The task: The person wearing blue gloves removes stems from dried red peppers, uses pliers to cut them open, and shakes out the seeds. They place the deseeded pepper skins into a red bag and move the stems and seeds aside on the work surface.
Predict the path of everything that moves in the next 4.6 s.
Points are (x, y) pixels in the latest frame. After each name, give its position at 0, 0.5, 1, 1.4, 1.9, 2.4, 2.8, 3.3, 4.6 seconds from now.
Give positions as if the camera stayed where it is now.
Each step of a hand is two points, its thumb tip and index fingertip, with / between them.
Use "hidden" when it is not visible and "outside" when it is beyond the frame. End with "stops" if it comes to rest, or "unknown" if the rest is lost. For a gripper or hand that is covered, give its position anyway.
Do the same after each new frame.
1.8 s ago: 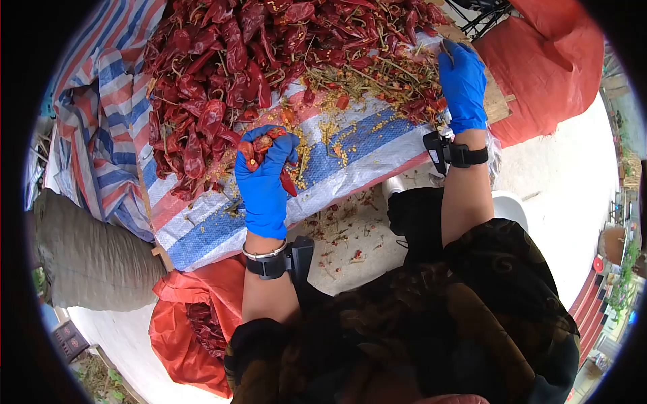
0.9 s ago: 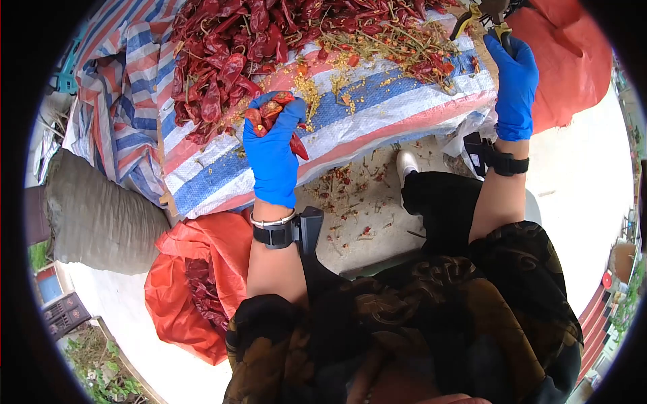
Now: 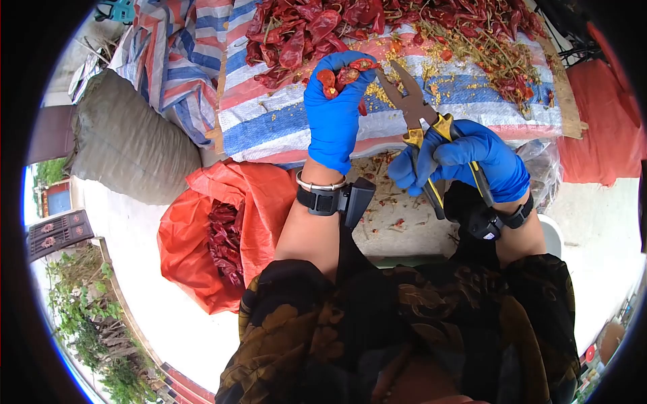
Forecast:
yellow and black handled pliers: (423, 123) (423, 124) (425, 126) (429, 127) (432, 126) (534, 78) (457, 99) (423, 122) (433, 131)
bunch of dried red peppers: (342, 78) (352, 79) (358, 84) (360, 90) (359, 88) (303, 72) (334, 70) (353, 78) (364, 92)
left hand: (370, 73)/(359, 60) (372, 84)/(369, 66) (368, 86)/(373, 67) (371, 88)/(378, 72) (362, 86)/(372, 71) (328, 62)/(314, 55) (358, 66)/(346, 55) (374, 76)/(369, 61) (376, 90)/(381, 80)
right hand: (448, 152)/(415, 163) (442, 149)/(415, 163) (447, 148)/(425, 168) (450, 131)/(434, 166) (456, 125)/(468, 162) (544, 85)/(536, 111) (483, 108)/(443, 114) (437, 147)/(416, 167) (440, 144)/(436, 170)

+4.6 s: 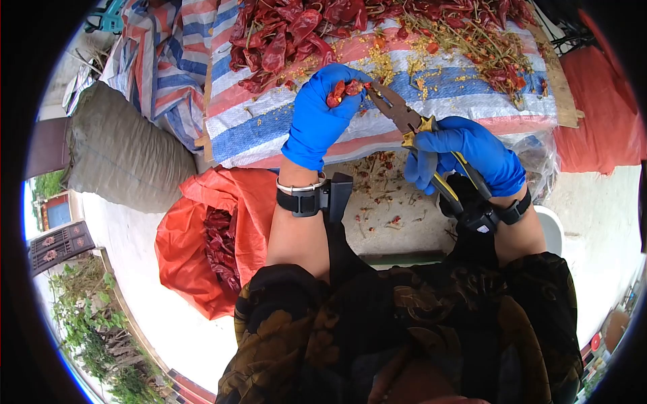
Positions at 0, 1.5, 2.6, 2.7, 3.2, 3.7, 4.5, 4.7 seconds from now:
yellow and black handled pliers: (418, 128) (532, 51) (530, 71) stops
bunch of dried red peppers: (345, 92) (274, 71) (286, 58) (295, 61) (347, 59) (359, 58) (365, 53) (364, 53)
left hand: (357, 89)/(361, 78) (278, 52)/(278, 52) (264, 35)/(283, 28) (280, 37)/(299, 31) (372, 66)/(359, 49) (388, 59)/(372, 47) (385, 59)/(375, 45) (384, 57)/(372, 42)
right hand: (423, 142)/(421, 169) (526, 56)/(537, 59) (335, 50)/(303, 35) (347, 57)/(314, 49) (382, 41)/(377, 36) (400, 33)/(389, 35) (393, 25)/(384, 28) (396, 27)/(387, 29)

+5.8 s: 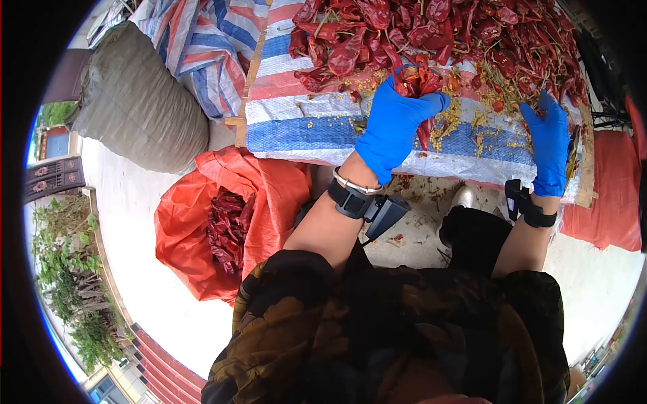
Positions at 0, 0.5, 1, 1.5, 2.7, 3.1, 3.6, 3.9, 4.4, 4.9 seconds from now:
yellow and black handled pliers: (573, 154) (573, 154) (573, 154) (573, 154) (573, 154) (573, 154) (569, 158) (568, 158) (608, 168) (491, 158)
bunch of dried red peppers: (416, 84) (343, 60) (409, 80) (426, 87) (438, 95) (442, 97) (411, 85) (426, 92) (409, 105) (395, 98)
left hand: (445, 98)/(431, 75) (359, 68)/(331, 52) (433, 95)/(428, 69) (457, 107)/(449, 83) (463, 106)/(452, 85) (462, 107)/(456, 97) (432, 84)/(420, 67) (447, 94)/(436, 79) (434, 107)/(424, 94) (424, 104)/(407, 87)
right hand: (527, 104)/(536, 95) (493, 88)/(498, 66) (476, 94)/(451, 101) (470, 110)/(483, 73) (483, 105)/(471, 97) (487, 106)/(487, 84) (577, 157)/(585, 156) (567, 165)/(572, 170) (595, 174)/(594, 168) (507, 201)/(482, 180)

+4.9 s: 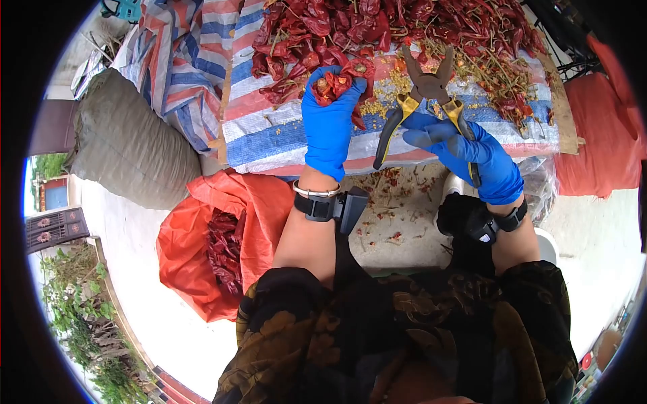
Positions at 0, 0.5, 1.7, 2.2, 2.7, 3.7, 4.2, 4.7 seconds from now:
yellow and black handled pliers: (430, 107) (429, 118) (430, 129) (433, 136) (434, 130) (426, 139) (429, 132) (427, 138)
bunch of dried red peppers: (336, 85) (338, 89) (352, 94) (367, 106) (351, 94) (372, 106) (345, 91) (343, 93)
left hand: (361, 83)/(345, 73) (363, 87)/(344, 75) (373, 94)/(359, 77) (370, 111)/(376, 93) (377, 99)/(368, 82) (375, 110)/(386, 96) (365, 88)/(357, 75) (367, 91)/(362, 80)
right hand: (456, 139)/(426, 129) (441, 160)/(412, 141) (449, 174)/(424, 152) (443, 175)/(425, 154) (445, 149)/(434, 161) (422, 171)/(426, 168) (440, 157)/(427, 165) (453, 171)/(425, 167)

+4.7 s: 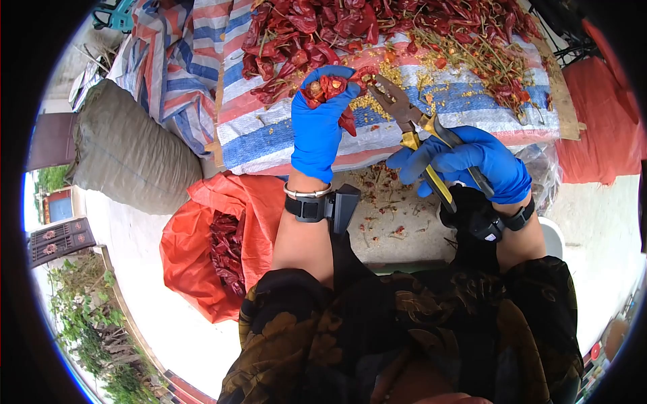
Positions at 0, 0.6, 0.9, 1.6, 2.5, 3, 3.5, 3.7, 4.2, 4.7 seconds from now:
yellow and black handled pliers: (418, 128) (416, 138) (418, 127) (411, 121) (420, 131) (414, 133) (411, 134) (407, 133) (415, 126) (542, 70)
bunch of dried red peppers: (329, 89) (343, 101) (325, 87) (324, 87) (326, 86) (322, 89) (323, 84) (323, 86) (321, 89) (325, 85)
left hand: (352, 84)/(347, 73) (360, 107)/(362, 92) (353, 89)/(348, 79) (347, 83)/(342, 72) (336, 82)/(336, 70) (333, 83)/(341, 75) (339, 83)/(332, 69) (346, 85)/(342, 72) (347, 89)/(342, 73) (311, 68)/(322, 62)
right hand: (444, 161)/(416, 159) (437, 148)/(418, 164) (443, 128)/(440, 169) (448, 132)/(410, 161) (453, 128)/(464, 169) (455, 137)/(457, 179) (444, 155)/(416, 180) (446, 149)/(407, 173) (445, 135)/(424, 170) (529, 80)/(537, 88)

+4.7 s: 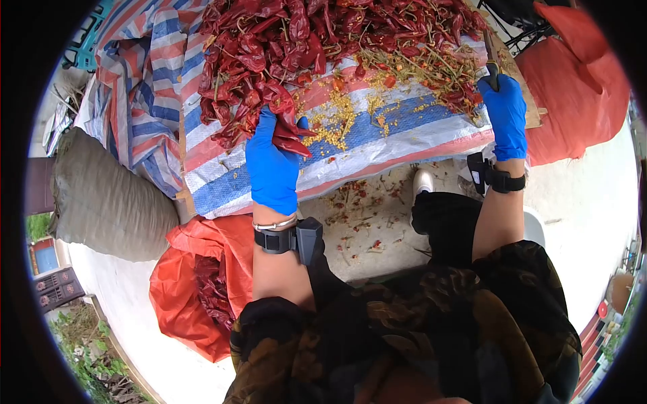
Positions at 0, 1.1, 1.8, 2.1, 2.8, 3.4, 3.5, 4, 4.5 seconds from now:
yellow and black handled pliers: (492, 71) (474, 73) (474, 73) (474, 73) (482, 76) (486, 74) (498, 65) (419, 68) (370, 112)
bunch of dried red peppers: (278, 126) (251, 90) (287, 92) (300, 95) (296, 93) (304, 92) (301, 90) (292, 97) (281, 95)
left hand: (262, 112)/(272, 103) (269, 88)/(265, 81) (316, 94)/(309, 76) (328, 102)/(315, 81) (323, 97)/(304, 75) (327, 94)/(310, 73) (327, 93)/(309, 74) (320, 96)/(301, 81) (304, 93)/(292, 75)
right hand: (480, 82)/(489, 88) (333, 62)/(320, 58) (337, 105)/(335, 74) (352, 88)/(350, 74) (490, 64)/(495, 52) (500, 78)/(498, 71) (506, 73)/(506, 61) (424, 87)/(394, 94) (400, 123)/(371, 149)

